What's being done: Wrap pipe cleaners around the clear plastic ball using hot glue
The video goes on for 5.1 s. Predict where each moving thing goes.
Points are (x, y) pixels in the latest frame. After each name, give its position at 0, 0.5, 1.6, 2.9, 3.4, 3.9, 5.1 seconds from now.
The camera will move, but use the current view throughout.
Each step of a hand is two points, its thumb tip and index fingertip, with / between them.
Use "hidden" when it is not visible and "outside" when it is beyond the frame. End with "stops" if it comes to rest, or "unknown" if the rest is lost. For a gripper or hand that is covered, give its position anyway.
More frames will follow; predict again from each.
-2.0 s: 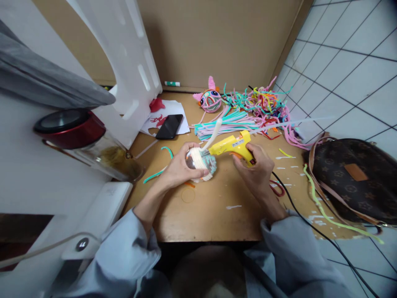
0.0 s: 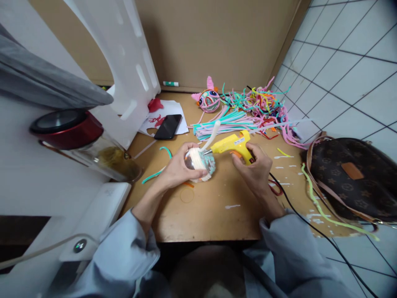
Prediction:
yellow hot glue gun: (236, 144) (238, 152) (242, 156) stops
cream pipe cleaner: (212, 137) (215, 140) (231, 166) (226, 174) (225, 174) (224, 176) (217, 191)
left hand: (208, 173)/(198, 150) (208, 174)/(199, 151) (207, 174)/(200, 151) (207, 174)/(200, 151) (208, 174)/(200, 151) (207, 171)/(199, 151) (204, 163)/(199, 151)
right hand: (235, 154)/(241, 147) (239, 158)/(244, 154) (220, 166)/(218, 168) (216, 172)/(214, 176) (215, 174)/(212, 177) (215, 174)/(211, 178) (258, 145)/(253, 141)

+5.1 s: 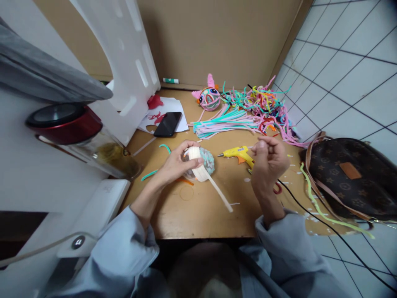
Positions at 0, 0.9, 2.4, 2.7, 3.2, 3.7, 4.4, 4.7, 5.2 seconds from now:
left hand: (204, 161)/(199, 149) (203, 162)/(199, 150) (204, 162)/(199, 148) (204, 161)/(197, 148) (204, 161)/(197, 149) (204, 161)/(198, 151) (203, 160)/(199, 154) (204, 159)/(200, 153) (202, 172)/(200, 153)
right hand: (258, 143)/(253, 139) (216, 166)/(216, 166) (218, 165)/(215, 148) (217, 167)/(213, 150) (207, 178)/(205, 152) (209, 175)/(203, 160) (211, 177)/(200, 177) stops

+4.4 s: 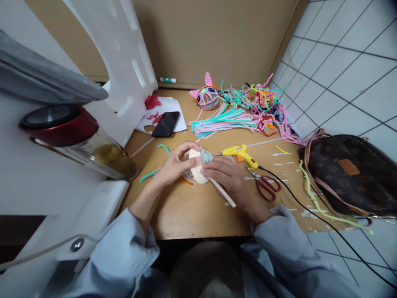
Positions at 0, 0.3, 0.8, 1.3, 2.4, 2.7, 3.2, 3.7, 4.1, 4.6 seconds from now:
yellow hot glue gun: (240, 153) (240, 153) (240, 153) (240, 153) (240, 153) (240, 153) (240, 153) (237, 151) (238, 150) (235, 140)
cream pipe cleaner: (218, 186) (218, 185) (220, 185) (221, 184) (222, 183) (222, 183) (223, 182) (201, 140) (197, 136) (198, 137)
left hand: (202, 160)/(197, 153) (203, 158)/(198, 153) (201, 172)/(199, 152) (207, 180)/(200, 152) (207, 173)/(205, 151) (207, 174)/(206, 156) (210, 182)/(208, 156) (206, 168)/(196, 147) (204, 165)/(193, 147) (205, 168)/(196, 148)
right hand: (209, 177)/(199, 177) (209, 176)/(200, 175) (210, 175)/(201, 174) (209, 176)/(202, 174) (211, 173)/(203, 172) (210, 173)/(204, 172) (210, 173)/(203, 171) (238, 148)/(245, 143) (239, 154)/(247, 152) (232, 150)/(242, 143)

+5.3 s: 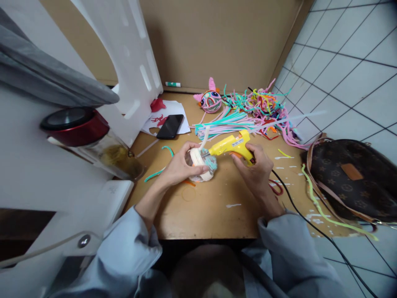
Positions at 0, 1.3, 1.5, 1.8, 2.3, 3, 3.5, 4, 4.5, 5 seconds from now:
yellow hot glue gun: (236, 144) (236, 144) (236, 144) (236, 144) (238, 143) (239, 153) (241, 153) stops
cream pipe cleaner: (204, 140) (205, 140) (205, 140) (205, 140) (205, 140) (204, 141) (209, 142) (219, 162) (220, 165) (219, 168)
right hand: (233, 154)/(241, 148) (234, 154)/(241, 149) (234, 154)/(241, 149) (234, 154)/(241, 149) (234, 154)/(243, 148) (238, 155)/(243, 149) (209, 145)/(210, 152) (219, 164)/(213, 165) (217, 166)/(213, 168) (219, 168)/(212, 169)

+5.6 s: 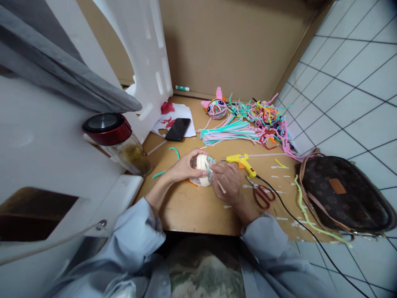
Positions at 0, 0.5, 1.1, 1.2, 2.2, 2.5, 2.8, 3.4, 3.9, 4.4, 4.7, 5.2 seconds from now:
cream pipe cleaner: (216, 180) (215, 181) (214, 184) (214, 184) (213, 186) (214, 186) (214, 186) (211, 190) stops
right hand: (214, 177)/(209, 179) (212, 179)/(206, 179) (211, 179)/(206, 179) (212, 179)/(205, 179) (214, 179)/(206, 181) (215, 179)/(208, 181) (215, 180)/(208, 183) (218, 174)/(207, 168) (215, 175)/(206, 169) (214, 170)/(207, 168) (213, 168)/(206, 167) (210, 173)/(203, 167)

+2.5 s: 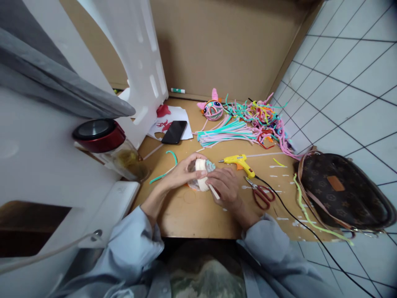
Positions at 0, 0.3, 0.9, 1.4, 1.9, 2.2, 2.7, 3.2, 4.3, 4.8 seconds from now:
cream pipe cleaner: (212, 189) (212, 189) (210, 194) stops
right hand: (213, 181)/(206, 185) (213, 183)/(206, 186) (216, 177)/(205, 171) (213, 177)/(203, 172) (211, 172)/(204, 171) (210, 171)/(204, 170) (208, 175)/(201, 169) (206, 180)/(199, 165) (212, 181)/(205, 162) (213, 178)/(207, 153)

